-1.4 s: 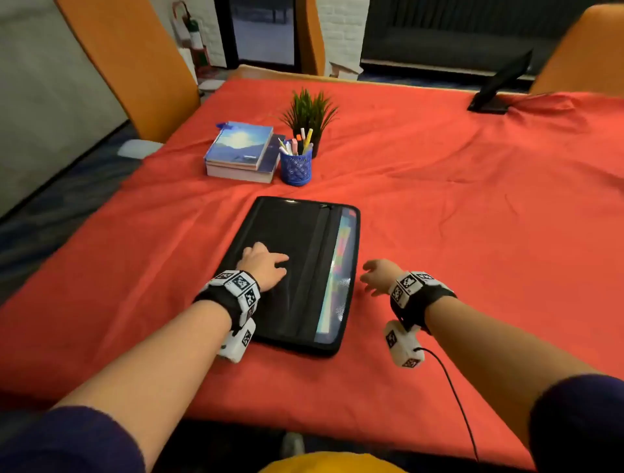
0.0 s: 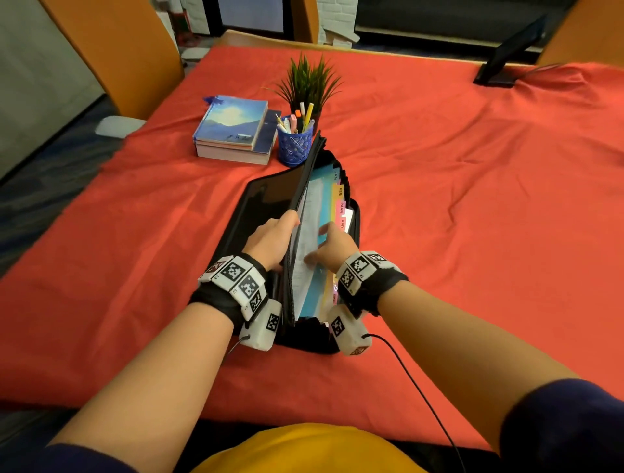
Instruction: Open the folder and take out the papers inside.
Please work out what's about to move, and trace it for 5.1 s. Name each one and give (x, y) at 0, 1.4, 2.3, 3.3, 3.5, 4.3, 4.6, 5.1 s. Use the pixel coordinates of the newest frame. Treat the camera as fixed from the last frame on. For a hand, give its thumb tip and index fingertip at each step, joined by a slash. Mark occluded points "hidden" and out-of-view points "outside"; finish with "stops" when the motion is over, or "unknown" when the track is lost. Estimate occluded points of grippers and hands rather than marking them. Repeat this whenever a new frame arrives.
black accordion folder: (291, 244) (292, 245) (288, 242) (277, 233) (276, 234) (278, 231) (272, 228) (267, 226)
paper labeled February: hidden hidden (392, 237) (410, 274) (410, 274) hidden hidden hidden
left hand: (298, 214)/(292, 239) (271, 204)/(269, 220) (268, 199)/(267, 215) (241, 180)/(229, 201) (239, 184)/(229, 202) (231, 177)/(225, 202) (216, 171)/(206, 192) (216, 172)/(207, 192)
right hand: (305, 258)/(319, 234) (308, 240)/(316, 228) (436, 264)/(433, 261) (327, 224)/(321, 217) (291, 234)/(304, 235) (459, 303)/(459, 304) (459, 280)/(481, 267) (295, 233)/(303, 236)

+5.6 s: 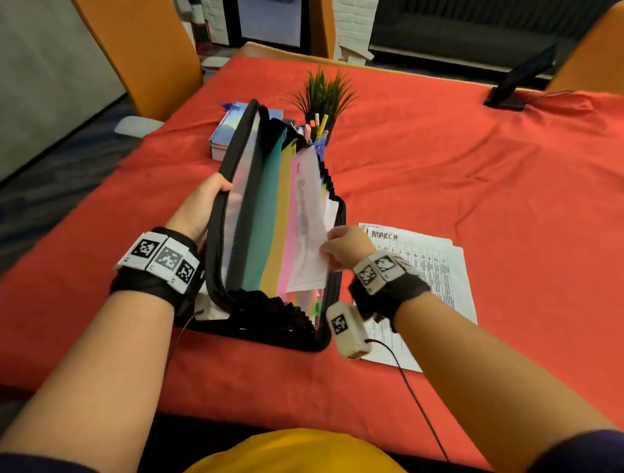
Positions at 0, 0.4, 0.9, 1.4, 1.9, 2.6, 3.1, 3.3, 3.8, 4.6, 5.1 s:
black accordion folder: (268, 229) (277, 234) (276, 235) (260, 231) (260, 230) (268, 232) (271, 230) (269, 231) (253, 228) (260, 231) (273, 233)
paper labeled April: (309, 222) (406, 258) (402, 228) stops
paper labeled February: hidden hidden hidden hidden hidden (402, 261) (420, 296) (420, 296) (420, 296) (420, 296) hidden
paper labeled June: hidden hidden hidden hidden hidden hidden hidden hidden hidden (371, 244) (421, 295)
left hand: (231, 181)/(220, 199) (250, 186)/(239, 202) (247, 185)/(232, 205) (205, 181)/(212, 202) (208, 181)/(221, 204) (232, 189)/(225, 209) (226, 186)/(237, 207) (220, 184)/(227, 205) (181, 183)/(204, 195) (223, 189)/(232, 219) (228, 188)/(240, 215)
right hand: (328, 253)/(326, 249) (464, 297)/(458, 296) (426, 261)/(429, 251) (281, 251)/(304, 262) (297, 239)/(300, 247) (455, 289)/(449, 282) (426, 263)/(431, 249) (343, 249)/(337, 243) (300, 257)/(312, 235) (424, 263)/(420, 264) (462, 301)/(477, 296)

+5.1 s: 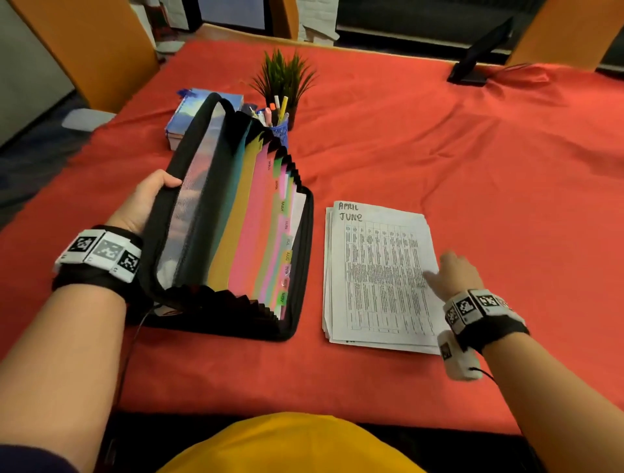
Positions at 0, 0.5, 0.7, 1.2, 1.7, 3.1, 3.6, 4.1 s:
black accordion folder: (229, 220) (212, 215) (203, 213) (199, 212) (225, 222) hidden hidden (217, 221)
paper labeled May: hidden hidden hidden hidden (360, 245) (381, 262) stops
left hand: (177, 176)/(188, 203) (137, 168)/(154, 187) (135, 171)/(150, 182) (145, 163)/(156, 189) (179, 180)/(177, 202) unknown
right hand: (427, 274)/(441, 267) (272, 237)/(275, 237) (257, 236)/(267, 235) (261, 197)/(264, 221) (418, 253)/(407, 243) (249, 220)/(268, 198) (263, 235)/(265, 234) (424, 249)/(421, 253)

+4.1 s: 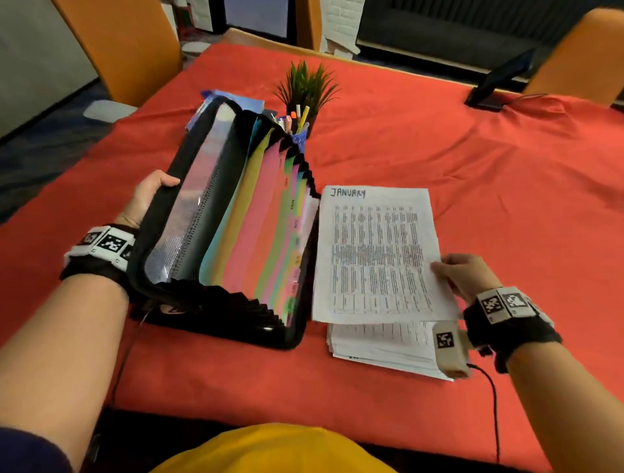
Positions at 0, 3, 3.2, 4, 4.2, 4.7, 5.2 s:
black accordion folder: (232, 224) (221, 214) (205, 204) (196, 198) (200, 194) (194, 196) (192, 195)
left hand: (171, 180)/(176, 186) (133, 159)/(154, 173) (117, 134)/(124, 154) (169, 155)/(128, 136) (142, 178)/(121, 134) (126, 186)/(123, 144) (132, 191)/(130, 147)
right hand: (435, 270)/(432, 274) (310, 239)/(308, 232) (268, 245)/(277, 232) (217, 230)/(213, 197) (207, 228)/(204, 204) (230, 218)/(228, 193) (224, 219)/(242, 201)

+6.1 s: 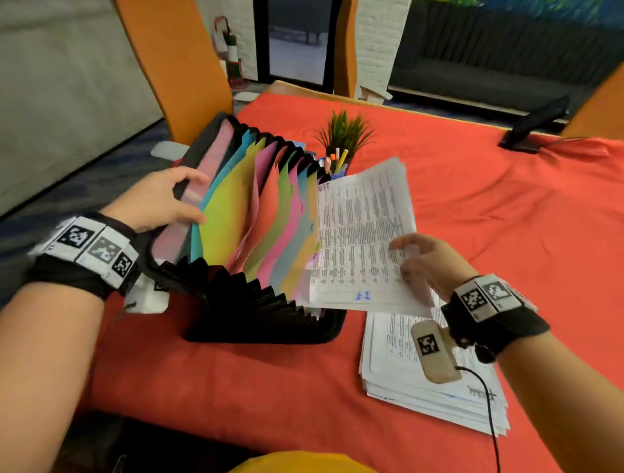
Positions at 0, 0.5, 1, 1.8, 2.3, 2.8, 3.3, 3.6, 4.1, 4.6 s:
black accordion folder: (249, 232) (259, 233) (252, 230) (240, 227) (241, 227) (232, 227) stops
paper labeled August: (366, 242) (421, 316) (421, 316) (421, 316) (421, 316) (421, 316) hidden hidden hidden hidden
paper labeled January: hidden hidden hidden hidden hidden (388, 250) (421, 332) stops
left hand: (204, 220)/(211, 181) (211, 220)/(217, 181) (202, 219)/(208, 181) (188, 220)/(192, 181) (183, 220)/(187, 182) (185, 217)/(188, 180) (187, 216)/(193, 180) (185, 214)/(192, 181) (187, 219)/(191, 182) (183, 221)/(184, 183)
right hand: (410, 276)/(391, 254) (460, 324)/(455, 312) (286, 259)/(300, 252) (284, 240)/(291, 224) (277, 244)/(295, 250) (452, 276)/(439, 263) (420, 351)/(451, 338) (368, 367)/(390, 325) (361, 317)/(382, 311) (260, 245)/(303, 242)

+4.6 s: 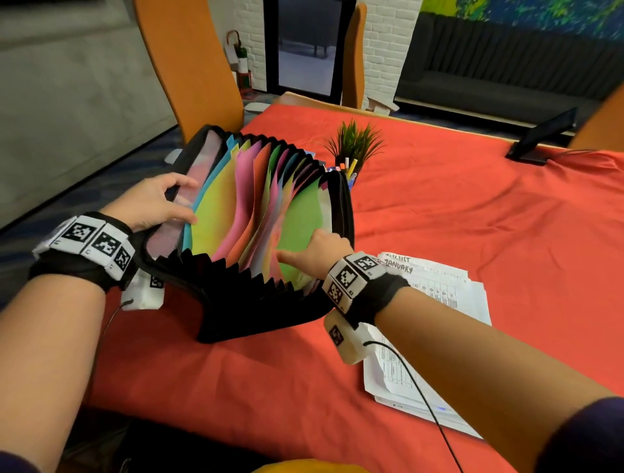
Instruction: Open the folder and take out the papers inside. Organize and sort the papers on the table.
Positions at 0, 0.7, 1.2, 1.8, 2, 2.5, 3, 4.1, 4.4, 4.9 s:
black accordion folder: (249, 230) (243, 229) (245, 229) (236, 223) (235, 229) (283, 276) (270, 284) stops
paper labeled October: hidden (296, 218) (307, 222) (402, 221) (444, 289) (428, 334) (444, 334) (436, 330) (445, 333) (444, 337)
left hand: (200, 225)/(202, 189) (191, 222)/(191, 186) (186, 221)/(189, 187) (182, 206)/(189, 164) (198, 209)/(215, 168) (294, 271)/(298, 241) (388, 382)/(380, 373) (397, 320)/(395, 307) (400, 331)/(413, 316) (407, 347)/(388, 300)
right hand: (273, 250)/(314, 248) (268, 237)/(305, 236) (288, 243)/(302, 251) (457, 247)/(441, 222) (509, 316)/(495, 289) (486, 367)/(468, 348) (472, 376)/(489, 366) (479, 358)/(476, 346) (485, 367)/(492, 344) (483, 368)/(482, 346)

